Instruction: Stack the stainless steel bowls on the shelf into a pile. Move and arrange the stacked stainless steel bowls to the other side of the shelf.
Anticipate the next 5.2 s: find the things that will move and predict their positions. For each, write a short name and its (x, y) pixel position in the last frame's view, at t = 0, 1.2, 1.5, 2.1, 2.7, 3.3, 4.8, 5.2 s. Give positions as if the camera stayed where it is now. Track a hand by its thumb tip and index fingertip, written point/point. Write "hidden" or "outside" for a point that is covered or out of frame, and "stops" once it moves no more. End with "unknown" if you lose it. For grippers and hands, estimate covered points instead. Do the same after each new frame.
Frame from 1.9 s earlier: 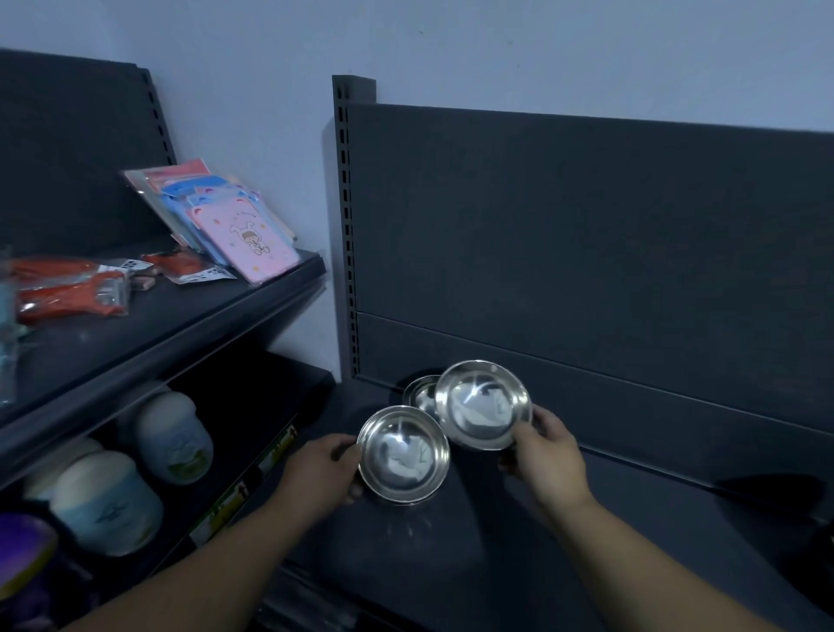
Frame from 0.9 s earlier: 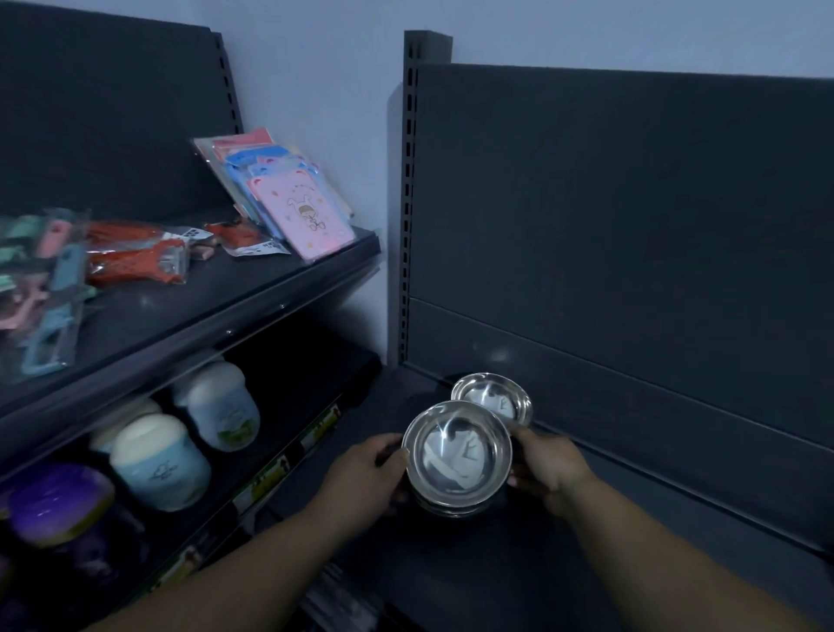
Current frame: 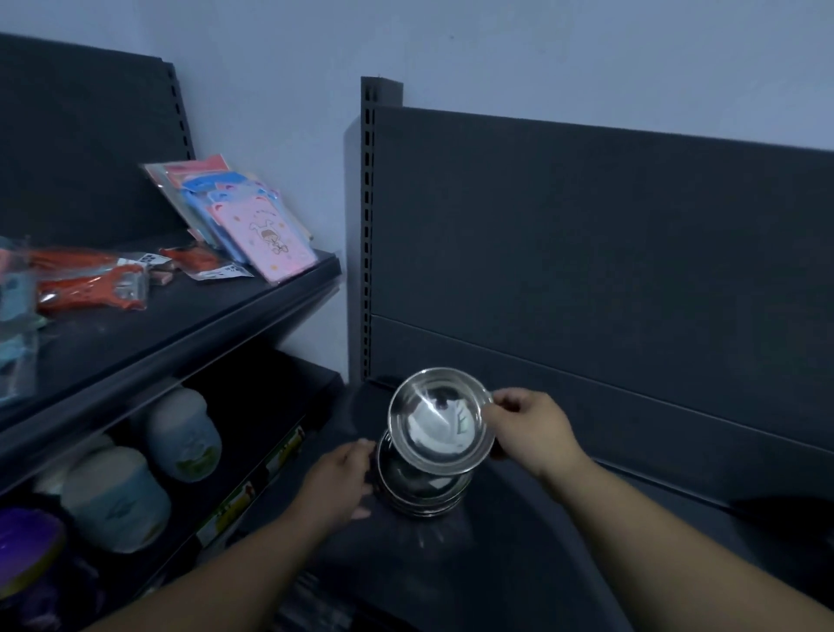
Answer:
stack of steel bowls: (422, 487) (465, 490) outside hidden hidden hidden hidden hidden
left hand: (366, 438)/(386, 446) (438, 491)/(430, 445) outside/(596, 556) unknown
right hand: (477, 405)/(474, 411) (485, 509)/(499, 467) outside/(702, 621) unknown

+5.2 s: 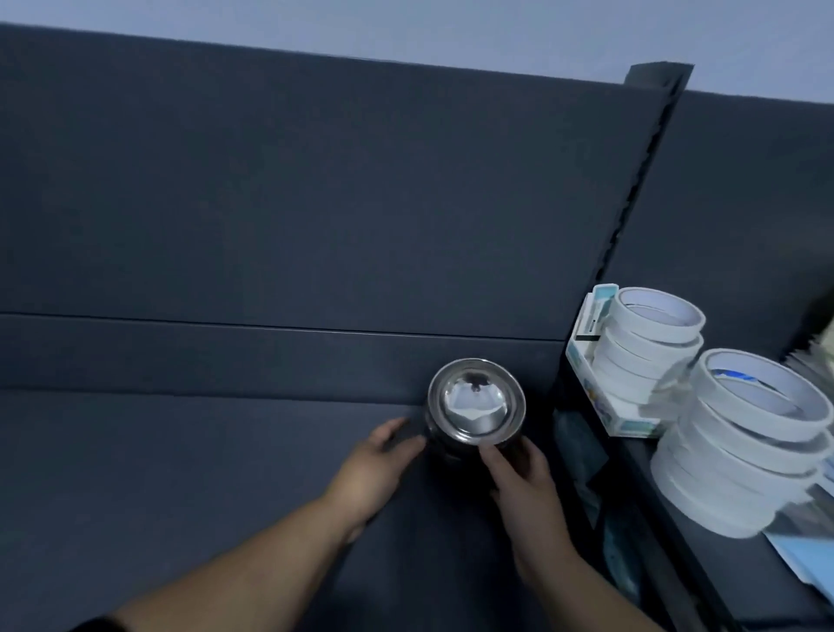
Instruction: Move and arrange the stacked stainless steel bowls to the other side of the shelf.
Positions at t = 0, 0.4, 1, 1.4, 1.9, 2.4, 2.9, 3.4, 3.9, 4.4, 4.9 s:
stack of steel bowls: outside outside outside outside outside outside outside outside outside outside (319, 467)
left hand: (426, 437)/(414, 416) outside/(52, 580) unknown
right hand: (474, 443)/(498, 430) (180, 621)/(213, 579) unknown

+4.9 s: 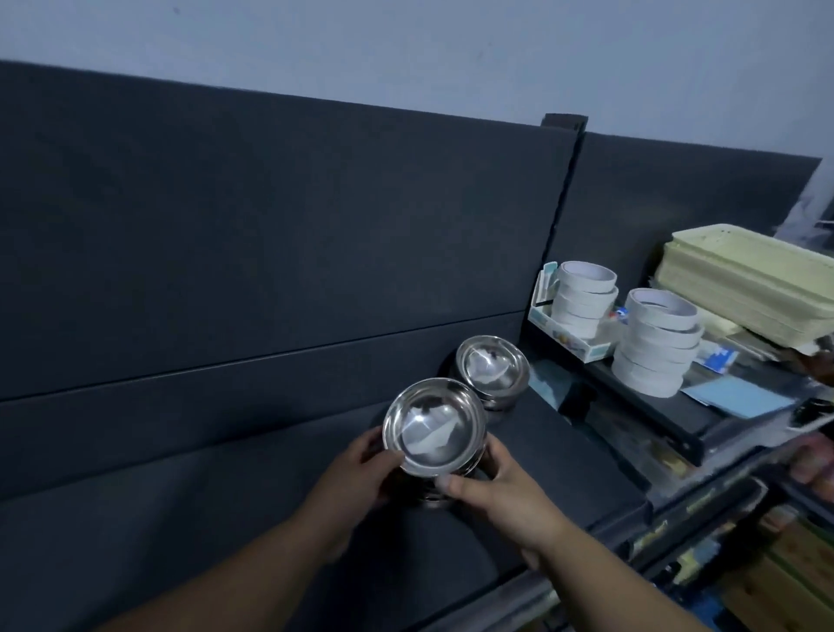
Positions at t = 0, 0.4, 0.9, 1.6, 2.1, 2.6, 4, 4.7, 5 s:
stack of steel bowls: (434, 439) (419, 410) stops
left hand: (406, 452)/(406, 429) (409, 432)/(399, 418) (339, 556)/(300, 522) unknown
right hand: (434, 491)/(452, 431) (437, 446)/(440, 405) (416, 524)/(433, 482) unknown

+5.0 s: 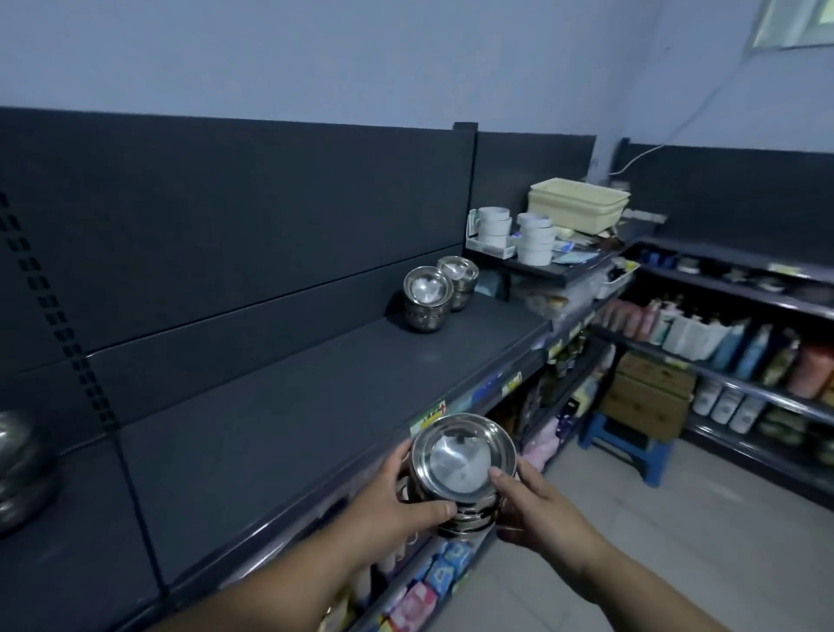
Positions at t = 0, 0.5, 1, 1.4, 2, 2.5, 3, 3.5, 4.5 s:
stack of steel bowls: (461, 472) (440, 347) (398, 318) (379, 309) stops
left hand: (456, 512)/(426, 435) (432, 355)/(410, 323) (402, 334)/(376, 308) (389, 318)/(356, 306) (361, 408)/(318, 401) outside unknown
right hand: (488, 470)/(484, 451) (453, 338)/(452, 331) (410, 308)/(407, 306) (396, 304)/(389, 301) (396, 386)/(386, 370) outside outside outside outside

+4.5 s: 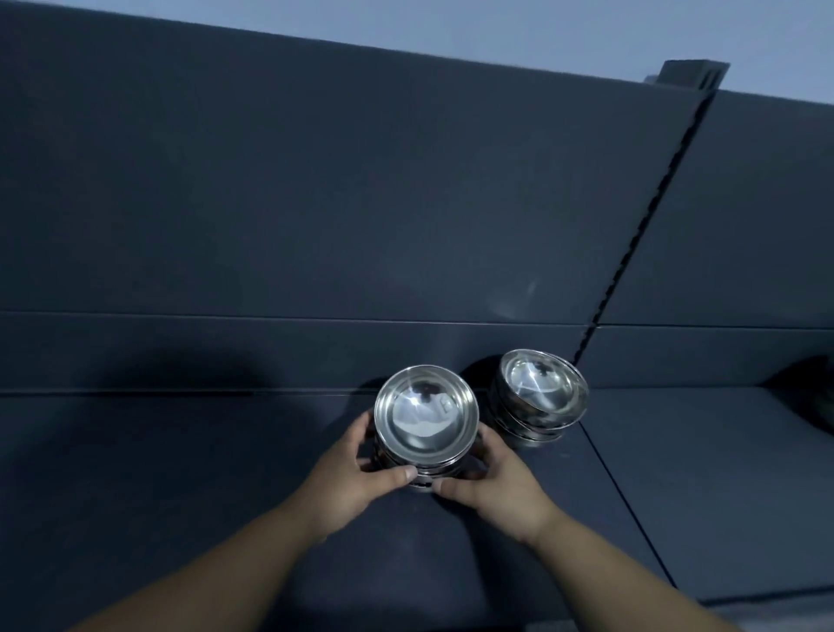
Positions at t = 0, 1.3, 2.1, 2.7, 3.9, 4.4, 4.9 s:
stack of steel bowls: (426, 426) outside outside outside outside stops
left hand: (420, 475)/(390, 406) outside outside outside outside outside outside
right hand: (433, 494)/(453, 423) outside outside outside outside outside outside

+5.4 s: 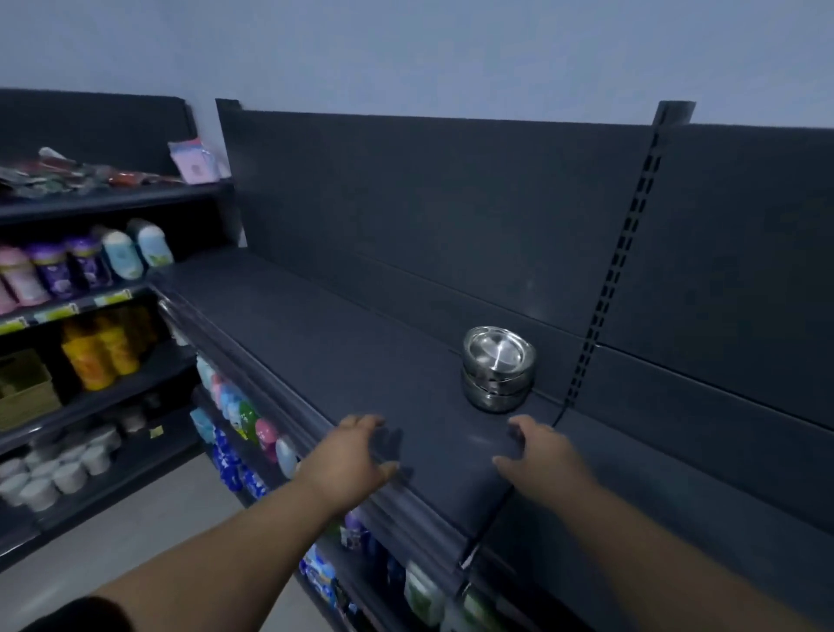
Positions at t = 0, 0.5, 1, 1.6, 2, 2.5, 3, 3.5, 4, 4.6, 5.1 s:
stack of steel bowls: (498, 369) (498, 369) (485, 358) (544, 461) outside outside outside outside stops
left hand: (401, 460)/(384, 411) (451, 386)/(449, 347) (465, 394)/(476, 346) (525, 523)/(539, 445) outside outside outside/(833, 568) outside outside outside outside
right hand: (491, 456)/(507, 417) (498, 405)/(530, 379) (475, 399)/(520, 372) (542, 532)/(619, 492) outside outside outside outside outside outside outside

